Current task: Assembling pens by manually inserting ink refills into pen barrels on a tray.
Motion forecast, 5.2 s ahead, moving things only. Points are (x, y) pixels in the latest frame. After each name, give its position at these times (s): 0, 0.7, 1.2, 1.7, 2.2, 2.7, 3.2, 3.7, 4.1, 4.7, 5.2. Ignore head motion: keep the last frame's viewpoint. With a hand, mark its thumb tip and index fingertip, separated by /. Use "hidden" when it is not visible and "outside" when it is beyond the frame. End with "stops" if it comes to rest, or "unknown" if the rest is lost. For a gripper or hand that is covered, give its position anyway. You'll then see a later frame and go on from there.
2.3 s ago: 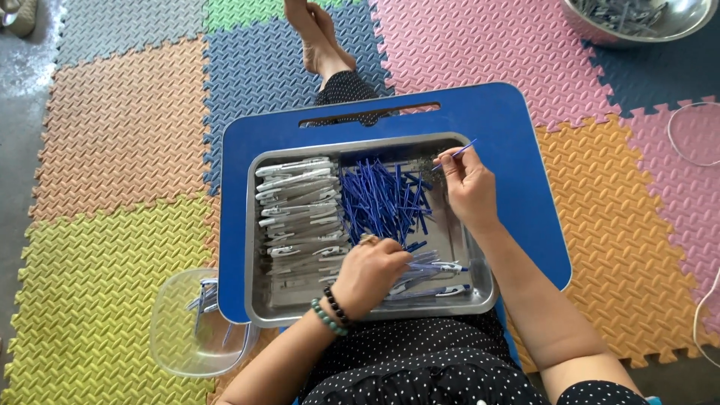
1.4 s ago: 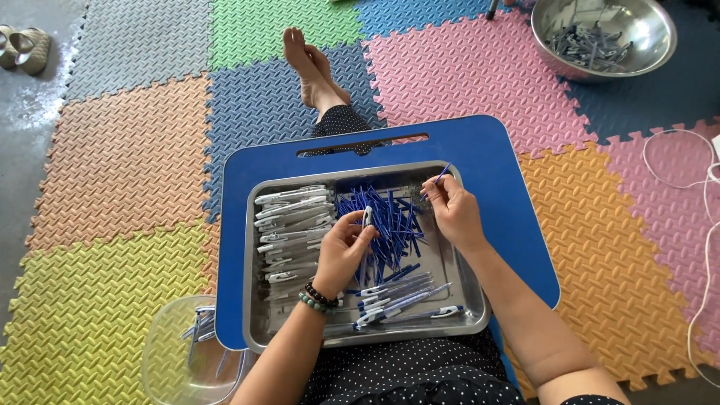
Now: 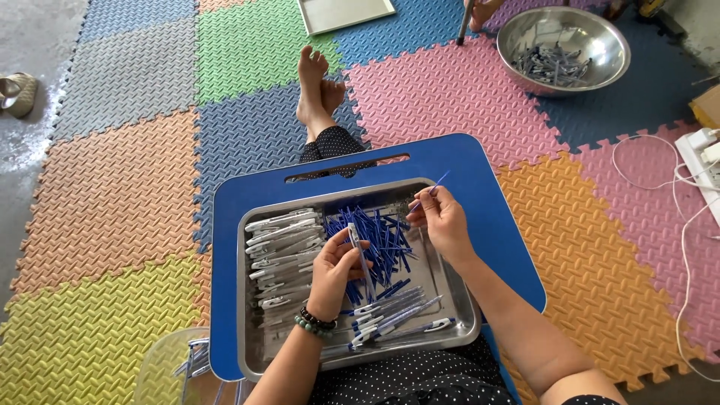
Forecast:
clear pen barrel with white clip: (360, 256) (359, 253) (354, 245) (356, 248) (355, 245) (322, 244) (372, 265) (378, 274) (383, 288) (375, 285) (348, 281)
blue ink refill: (430, 189) (396, 212) (384, 229) (383, 232) (380, 246) (370, 215) hidden hidden hidden hidden hidden
left hand: (354, 250)/(349, 230) (358, 251)/(347, 228) (357, 250)/(342, 225) (361, 253)/(344, 228) (362, 252)/(344, 227) (323, 243)/(298, 219) (376, 269)/(368, 235) (381, 274)/(376, 248) (386, 289)/(385, 253) (369, 263)/(371, 244) (351, 257)/(361, 252)
right hand: (424, 195)/(415, 200) (371, 223)/(376, 220) (359, 241)/(366, 236) (358, 243)/(364, 239) (355, 243)/(358, 238) (371, 252)/(368, 222) (374, 225)/(371, 240) (371, 226)/(380, 240) (401, 202)/(387, 208) (377, 222)/(365, 229) (381, 226)/(375, 225)

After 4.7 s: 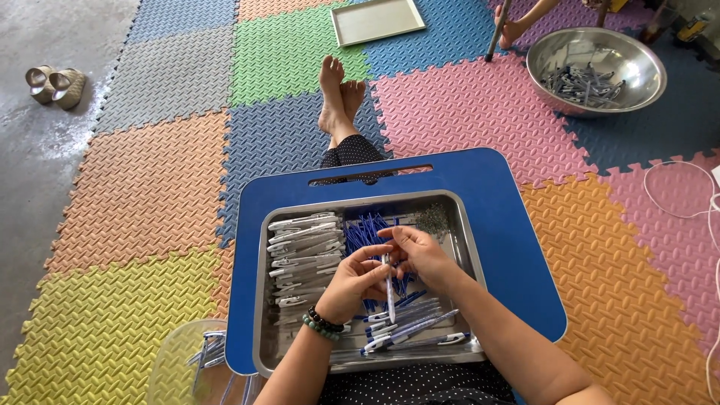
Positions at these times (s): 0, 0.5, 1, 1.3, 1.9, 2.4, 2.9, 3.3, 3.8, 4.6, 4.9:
clear pen barrel with white clip: (389, 288) (363, 282) (360, 280) (341, 261) (320, 320) hidden hidden hidden hidden hidden hidden
clear pen barrel with white clip: hidden hidden hidden hidden hidden (395, 296) (381, 264) (374, 262) stops
blue ink refill: hidden (391, 246) (396, 231) (428, 207) (453, 198) (459, 196) (421, 215) (409, 241) (406, 245) (417, 235) hidden
left hand: (385, 266)/(387, 248) (367, 259)/(377, 255) (364, 257)/(372, 251) (341, 252)/(337, 225) (320, 325)/(323, 316) (368, 317)/(369, 306) (367, 247)/(369, 241) (375, 263)/(367, 238) stops
right hand: (396, 226)/(383, 233) (398, 230)/(392, 230) (401, 226)/(392, 228) (427, 204)/(421, 206) (450, 197)/(446, 198) (456, 196)/(450, 198) (398, 228)/(401, 223) (381, 249)/(385, 244) (378, 255)/(385, 250) (388, 242)/(394, 228) (392, 251)/(393, 216)

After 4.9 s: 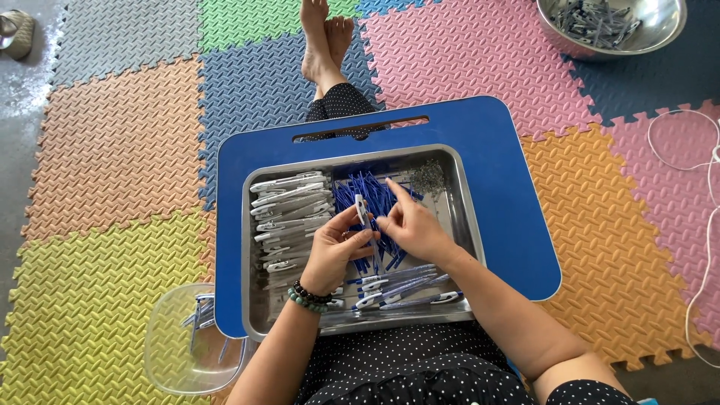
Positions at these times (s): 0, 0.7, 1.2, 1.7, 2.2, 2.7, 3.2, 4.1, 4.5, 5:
clear pen barrel with white clip: (368, 228) (342, 218) (350, 225) (362, 228) (367, 231) (367, 230) (363, 227) (379, 267) (370, 256) (359, 259)
blue ink refill: hidden hidden hidden (396, 201) (400, 223) (397, 229) (406, 206) hidden hidden hidden
left hand: (369, 232)/(361, 204) (342, 220)/(331, 195) (351, 225)/(340, 200) (362, 231)/(354, 204) (368, 234)/(360, 206) (369, 234)/(356, 206) (364, 230)/(354, 203) (380, 270)/(384, 242) (371, 257)/(368, 208) (358, 236)/(368, 227)
right hand: (386, 217)/(387, 180) (374, 239)/(389, 238) (375, 242)/(379, 238) (380, 214)/(381, 209) (370, 228)/(377, 224) (367, 228)/(374, 226) (378, 215)/(386, 193) (407, 179)/(390, 183) (383, 202)/(374, 205) (373, 211)/(368, 227)

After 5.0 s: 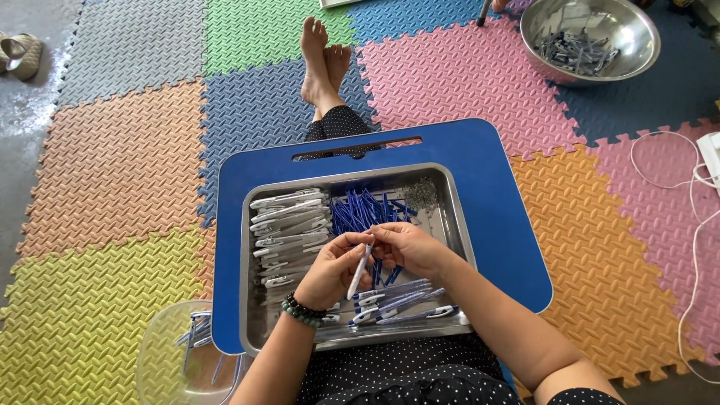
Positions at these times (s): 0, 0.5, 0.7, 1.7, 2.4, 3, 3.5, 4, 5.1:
clear pen barrel with white clip: (360, 270) (356, 275) (350, 275) (322, 272) hidden hidden hidden hidden hidden
clear pen barrel with white clip: hidden hidden hidden hidden (380, 260) (362, 240) (366, 247) (366, 248) (374, 269)
blue ink refill: hidden (384, 220) (391, 214) (447, 177) (456, 178) (382, 227) (392, 218) (393, 228) hidden
left hand: (359, 248)/(368, 239) (356, 253)/(365, 244) (354, 252)/(362, 243) (340, 296)/(343, 282) (372, 260)/(373, 249) (351, 226)/(356, 217) (356, 230)/(357, 219) (356, 230)/(356, 222) (375, 248)/(379, 238)
right hand: (374, 224)/(369, 239) (388, 216)/(374, 223) (397, 207)/(384, 212) (444, 175)/(439, 179) (441, 179)/(440, 178) (366, 248)/(368, 240) (368, 235)/(375, 227) (367, 239)/(372, 234) (374, 218)/(379, 231)

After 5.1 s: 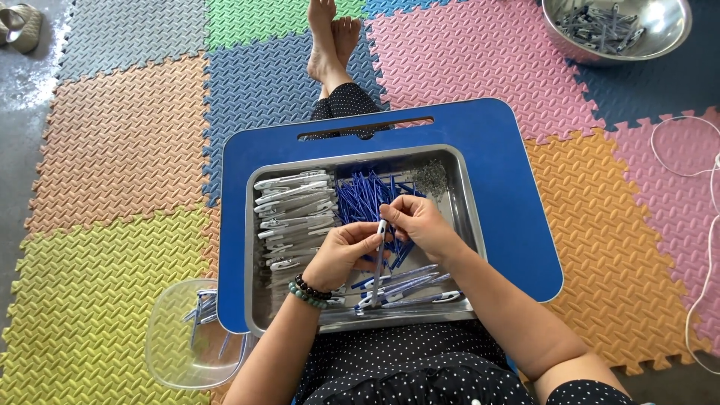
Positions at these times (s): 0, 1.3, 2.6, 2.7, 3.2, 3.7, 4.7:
clear pen barrel with white clip: (379, 256) (358, 266) (315, 262) hidden hidden hidden hidden
clear pen barrel with white clip: hidden hidden hidden hidden (394, 286) (371, 247) (349, 216)
blue ink refill: hidden (382, 205) (447, 156) (449, 154) (456, 153) (445, 163) (395, 188)
left hand: (380, 235)/(385, 225) (363, 229)/(372, 222) (324, 275)/(325, 265) (333, 271)/(333, 261) (366, 304)/(358, 295) (351, 230)/(354, 221) (345, 213)/(335, 182)
right hand: (380, 204)/(385, 218) (385, 206)/(380, 211) (437, 163)/(442, 163) (442, 161)/(445, 162) (449, 160)/(449, 163) (431, 173)/(434, 172) (380, 199)/(382, 199)

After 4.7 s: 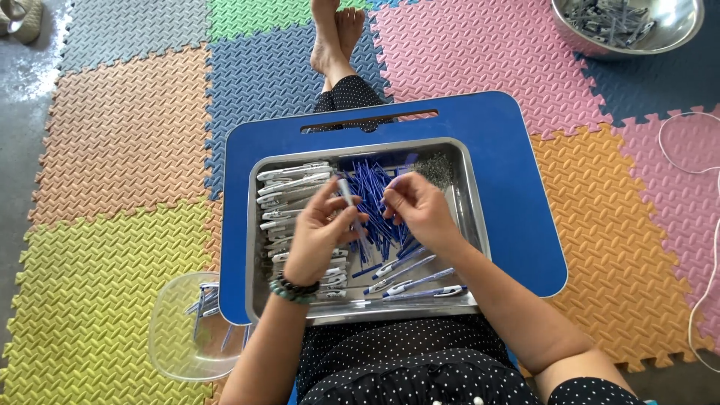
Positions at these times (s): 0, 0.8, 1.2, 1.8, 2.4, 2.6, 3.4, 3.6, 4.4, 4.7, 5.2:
clear pen barrel with white clip: (352, 210) (372, 225) (372, 225) (362, 220) (382, 244) (384, 250) (366, 242) (371, 250) (342, 252) (308, 231) (312, 240)
blue ink refill: (398, 182) (403, 202) (402, 211) (403, 192) hidden hidden hidden hidden hidden hidden hidden
blue ink refill: hidden hidden hidden hidden hidden hidden hidden (392, 186) (387, 202) (446, 144) (441, 156)
left hand: (348, 208)/(339, 177) (369, 224)/(364, 196) (371, 224)/(364, 196) (360, 218)/(354, 193) (380, 242)/(383, 215) (382, 252)/(388, 223) (365, 240)/(368, 202) (372, 244)/(374, 202) (344, 220)/(355, 206) (297, 218)/(282, 194) (299, 232)/(285, 233)
right hand: (384, 194)/(385, 194) (375, 216)/(379, 212) (375, 221)/(379, 216) (380, 211)/(386, 178) (384, 191)/(388, 205) (414, 170)/(402, 176) (416, 169)/(408, 173) (390, 185)/(382, 191) (388, 197)/(385, 199) (435, 151)/(435, 152) (435, 156)/(434, 157)

